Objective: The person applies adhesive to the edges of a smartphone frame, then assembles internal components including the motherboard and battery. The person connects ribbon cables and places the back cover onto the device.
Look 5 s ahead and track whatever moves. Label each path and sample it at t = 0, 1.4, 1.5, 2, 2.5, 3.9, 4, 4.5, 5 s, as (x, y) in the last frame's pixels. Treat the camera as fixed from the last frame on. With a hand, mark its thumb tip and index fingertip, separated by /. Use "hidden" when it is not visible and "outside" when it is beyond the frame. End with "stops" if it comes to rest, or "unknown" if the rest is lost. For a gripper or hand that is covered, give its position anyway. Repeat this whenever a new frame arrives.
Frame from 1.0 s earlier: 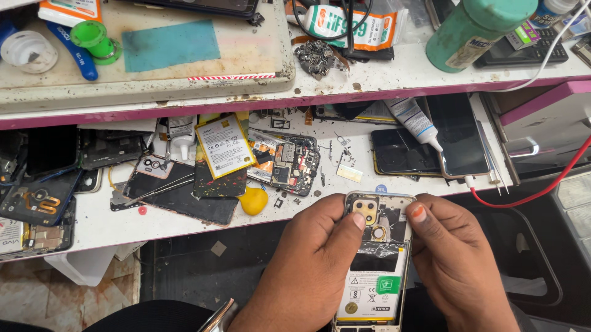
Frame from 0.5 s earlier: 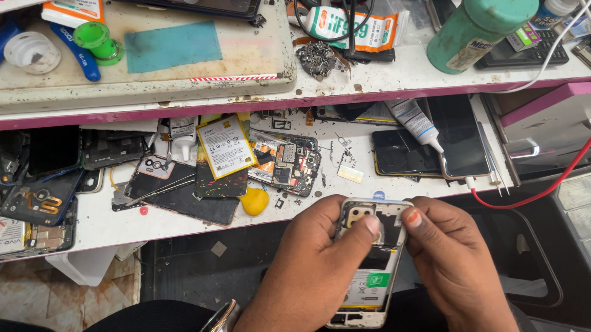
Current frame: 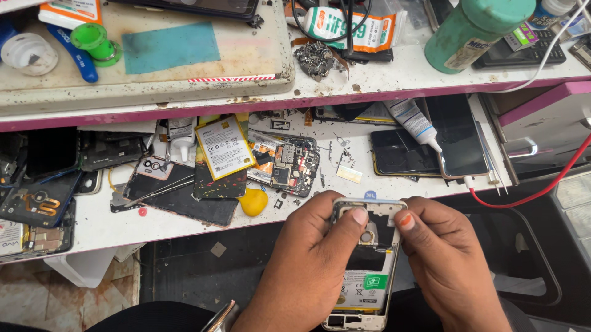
opened smartphone with exposed battery: (364, 265) (352, 240) (353, 240) (336, 228) (329, 220) (315, 199) (314, 200) (359, 200) (362, 296)
left hand: (361, 212)/(373, 216) (343, 209)/(340, 164) (343, 210)/(340, 164) (325, 194)/(325, 154) (317, 187)/(317, 150) (291, 182)/(284, 140) (289, 181)/(283, 143) (228, 172)/(309, 170) (369, 228)/(383, 253)
right hand: (403, 213)/(390, 223) (395, 246)/(362, 261) (395, 245)/(361, 259) (381, 261)/(350, 270) (375, 269)/(343, 270) (353, 275)/(346, 287) (353, 276)/(344, 285) (450, 207)/(412, 194) (414, 237)/(389, 256)

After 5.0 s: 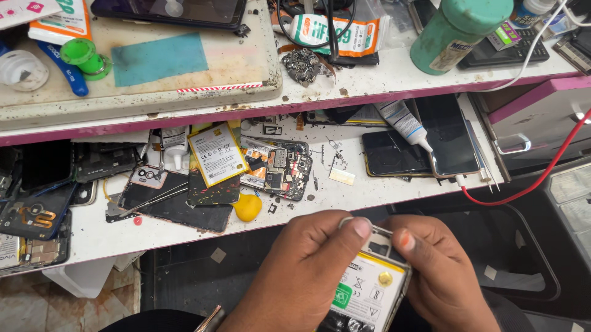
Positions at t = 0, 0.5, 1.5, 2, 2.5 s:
opened smartphone with exposed battery: (357, 298) (353, 294) (356, 293) (350, 292) (350, 284)
left hand: (362, 229)/(376, 253) (351, 216)/(365, 249) (354, 217)/(362, 245) (361, 221)/(353, 225) (360, 236)/(363, 203)
right hand: (408, 237)/(385, 256) (422, 232)/(402, 266) (415, 222)/(386, 229) (396, 223)/(378, 227) (381, 246)/(377, 200)

